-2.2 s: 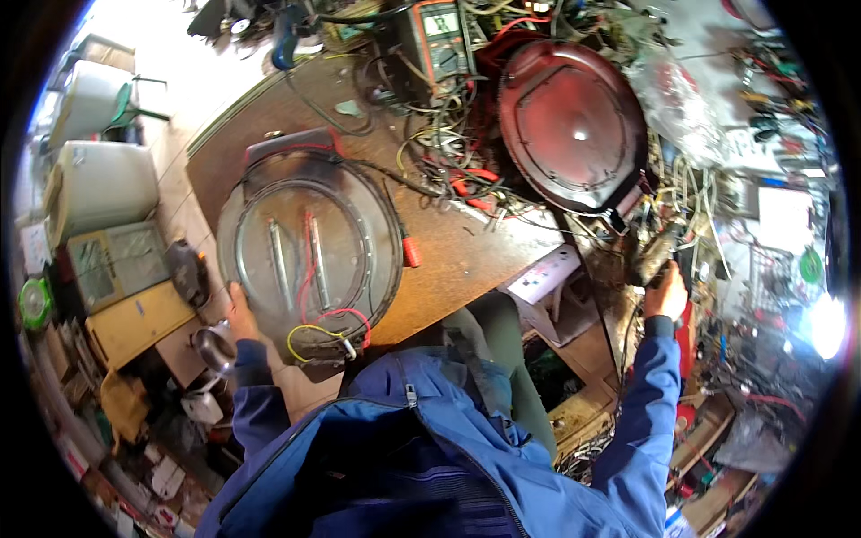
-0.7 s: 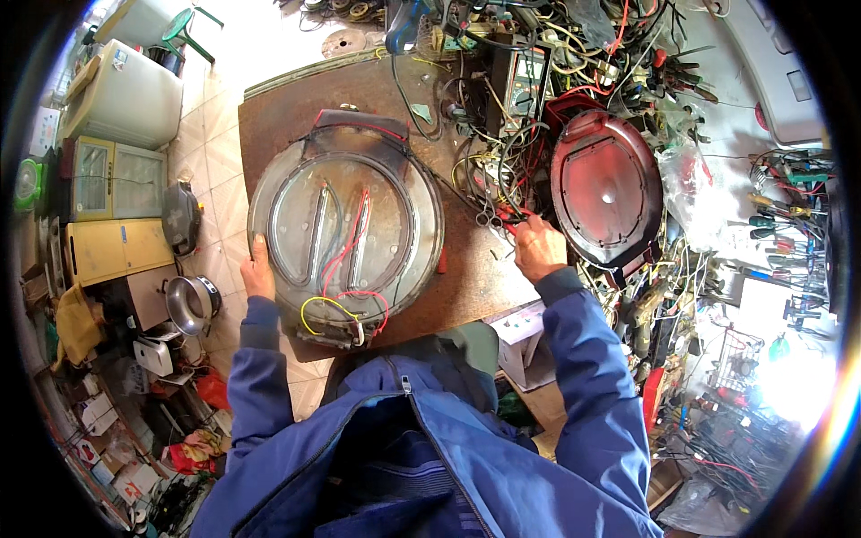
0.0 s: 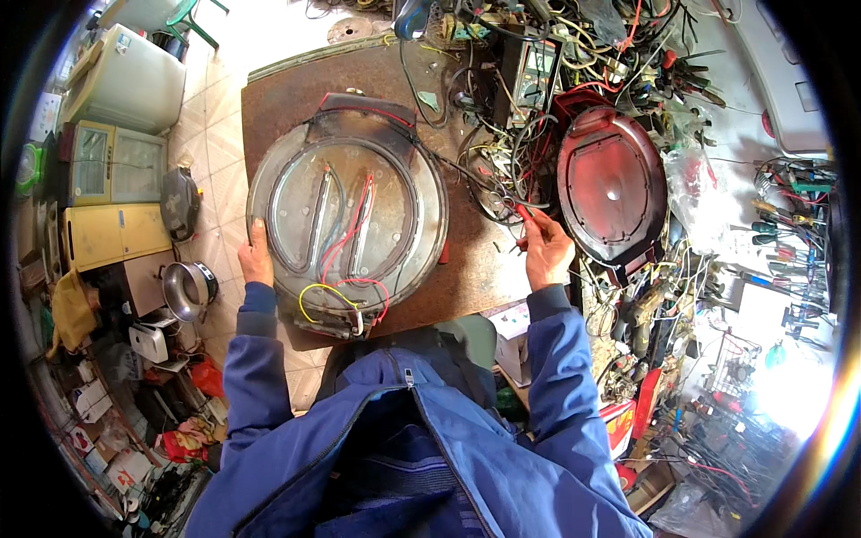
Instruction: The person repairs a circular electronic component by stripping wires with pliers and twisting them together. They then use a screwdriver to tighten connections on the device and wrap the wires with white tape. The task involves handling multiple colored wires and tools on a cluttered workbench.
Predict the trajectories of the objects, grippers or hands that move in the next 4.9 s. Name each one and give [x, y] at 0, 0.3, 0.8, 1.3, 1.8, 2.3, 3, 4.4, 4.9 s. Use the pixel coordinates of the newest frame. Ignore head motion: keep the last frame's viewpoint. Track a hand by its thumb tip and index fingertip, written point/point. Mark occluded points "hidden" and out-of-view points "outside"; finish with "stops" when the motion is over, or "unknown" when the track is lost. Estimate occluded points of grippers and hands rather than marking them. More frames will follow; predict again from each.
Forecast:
red-handled needle-nose pliers: [523, 215] [495, 229] [466, 261] [500, 281] [379, 339] [379, 335] [376, 333] [425, 330] [470, 235]
right hand: [527, 221]/[529, 218] [506, 241]/[505, 234] [471, 284]/[481, 260] [487, 289]/[489, 299] [370, 351]/[361, 353] [372, 343]/[364, 343] [368, 343]/[367, 357] [416, 343]/[415, 359] [466, 245]/[481, 238]

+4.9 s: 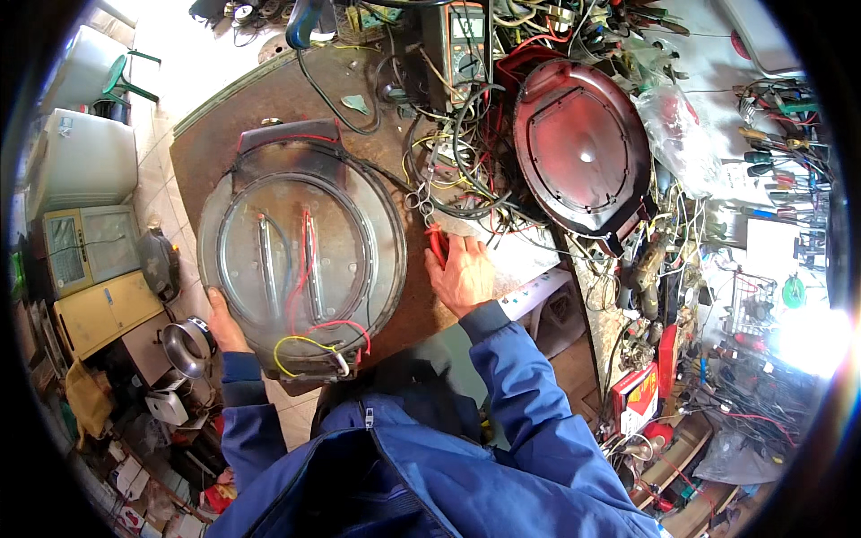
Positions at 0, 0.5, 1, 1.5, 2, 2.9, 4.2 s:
round electric griddle with exposed heating element and wires: [301, 258] [299, 263] [312, 253] [317, 251] [266, 261] [280, 267] [297, 262]
left hand: [208, 288]/[229, 290] [212, 296]/[231, 294] [222, 289]/[244, 305] [225, 287]/[248, 291] [196, 298]/[207, 291] [197, 297]/[212, 287] [359, 354]/[336, 334]
right hand: [434, 251]/[450, 239] [501, 243]/[511, 250] outside [418, 294]/[438, 273] [390, 296]/[394, 256] [353, 294]/[335, 259] [411, 412]/[402, 388]

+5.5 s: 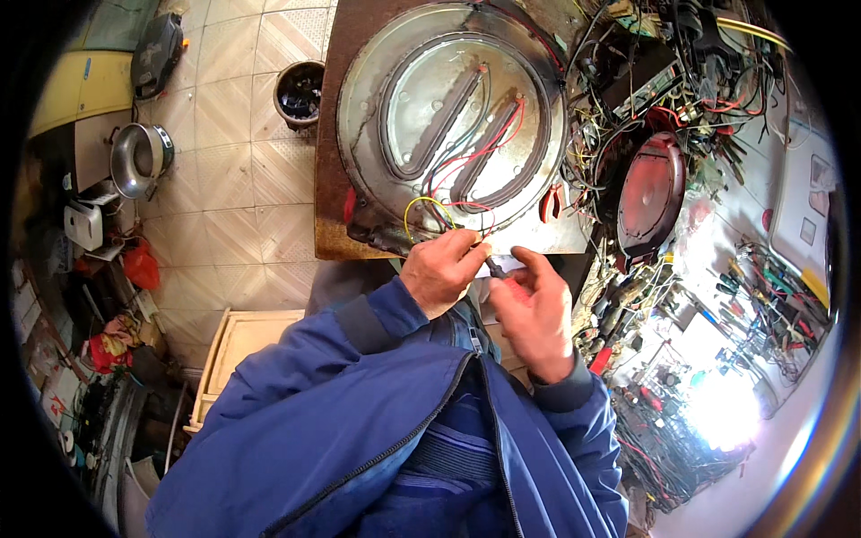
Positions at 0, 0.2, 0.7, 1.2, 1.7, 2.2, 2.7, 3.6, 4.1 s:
black-handled screwdriver: [495, 269] [497, 278] [501, 275] [502, 273] [479, 254] [484, 258] [484, 262] [485, 260] [488, 255]
left hand: [474, 264]/[486, 246] [487, 273]/[481, 257] [502, 256]/[498, 282] [500, 267]/[500, 292] [519, 327]/[517, 315] [523, 325]/[519, 312] [525, 336]/[532, 325] [507, 288]/[515, 277] [542, 280]/[541, 267]
right hand: [494, 285]/[511, 257] [494, 295]/[496, 310] [496, 291]/[514, 307] [503, 287]/[517, 293] [511, 268]/[542, 236] [529, 259]/[519, 251] [510, 276]/[505, 252] [489, 300]/[483, 259] [492, 288]/[480, 265]

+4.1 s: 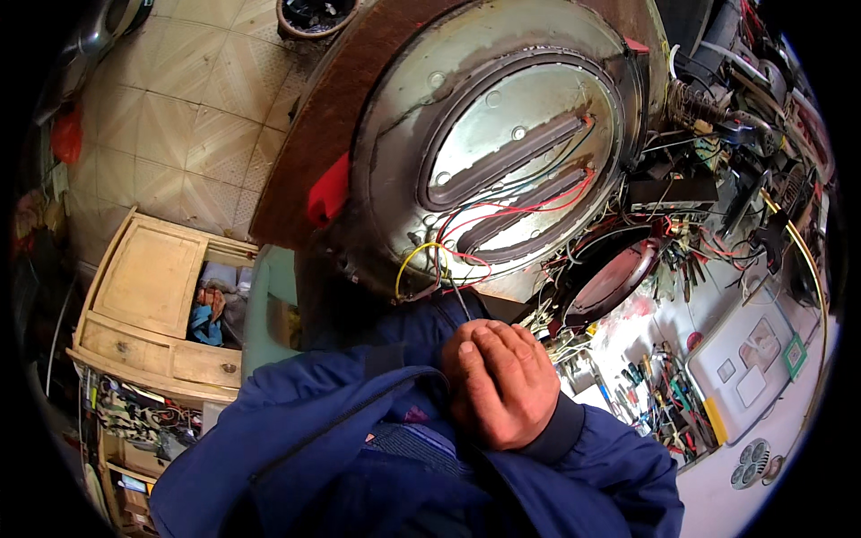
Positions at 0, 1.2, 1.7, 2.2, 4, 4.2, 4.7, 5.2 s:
left hand: [509, 358]/[510, 339] [471, 406]/[486, 395] [471, 394]/[482, 380] [480, 377]/[490, 358] [478, 391]/[494, 375] [475, 382]/[490, 362] [491, 387]/[513, 369] [447, 404]/[460, 398]
right hand: [470, 370]/[470, 344] [487, 364]/[498, 337] [473, 376]/[485, 348] [469, 372]/[469, 359] [459, 371]/[469, 345] [460, 373]/[463, 351] [477, 370]/[492, 334] [500, 357]/[496, 335]

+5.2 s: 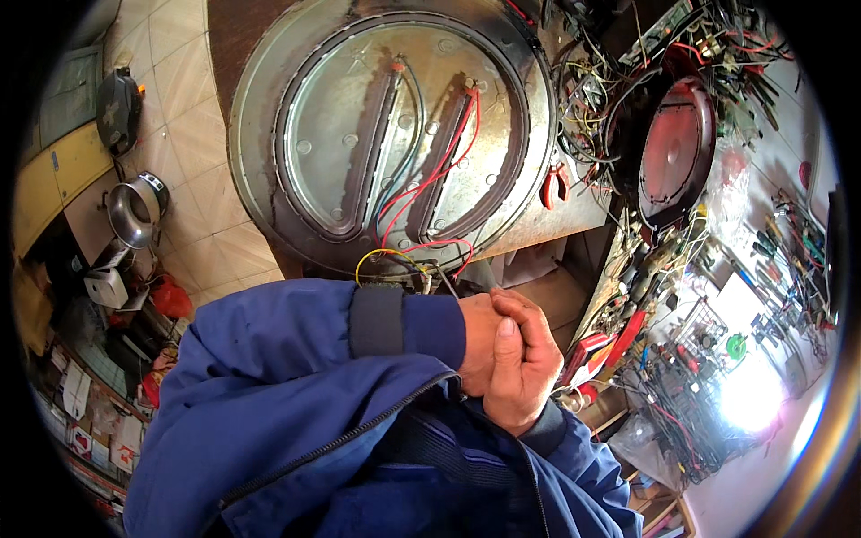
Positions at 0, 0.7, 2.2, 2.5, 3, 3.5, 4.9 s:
left hand: [496, 379]/[514, 368] [502, 359]/[519, 336] [500, 376]/[518, 360] [512, 366]/[530, 353] [493, 351]/[500, 327] [526, 354]/[538, 326] [498, 349]/[508, 324]
right hand: [502, 324]/[499, 301] [466, 350]/[462, 329] [491, 338]/[491, 308] [469, 350]/[471, 315] [462, 347]/[455, 328] [483, 335]/[472, 296] [467, 349]/[457, 331]

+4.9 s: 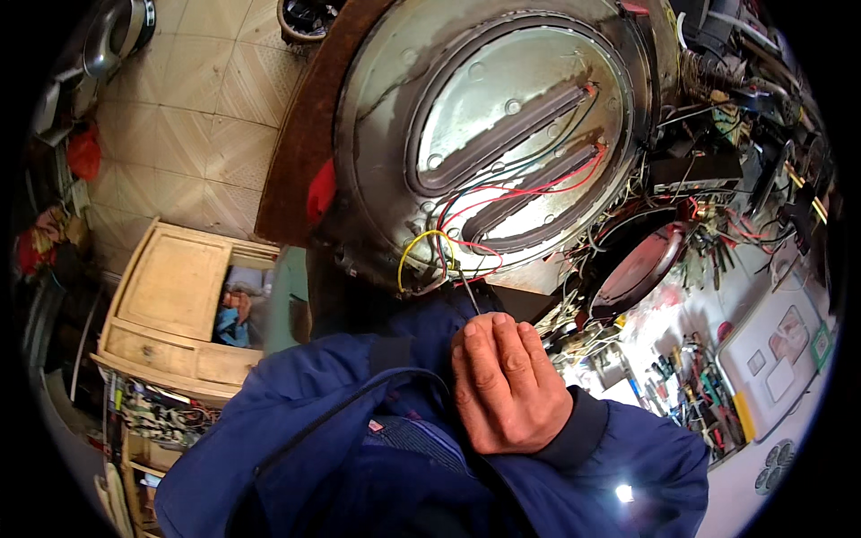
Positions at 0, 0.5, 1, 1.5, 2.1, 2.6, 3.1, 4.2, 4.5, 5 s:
black-handled screwdriver: [478, 311] [479, 302] [463, 301] [472, 305] [475, 300] [462, 298] [467, 304] [467, 323] [478, 328] [477, 333]
left hand: [469, 372]/[487, 350] [505, 383]/[531, 366] [460, 392]/[476, 383] [494, 373]/[514, 359] [510, 360]/[529, 342] [459, 387]/[471, 378] [477, 373]/[491, 356] [417, 145]/[373, 32] [418, 143]/[375, 30] [418, 144]/[381, 29]
right hand: [471, 365]/[471, 344] [499, 359]/[519, 314] [507, 350]/[511, 324] [473, 369]/[481, 334] [474, 373]/[476, 340] [508, 347]/[506, 320] [471, 365]/[484, 334] [467, 349]/[474, 328] [478, 365]/[494, 338] [482, 348]/[471, 324]

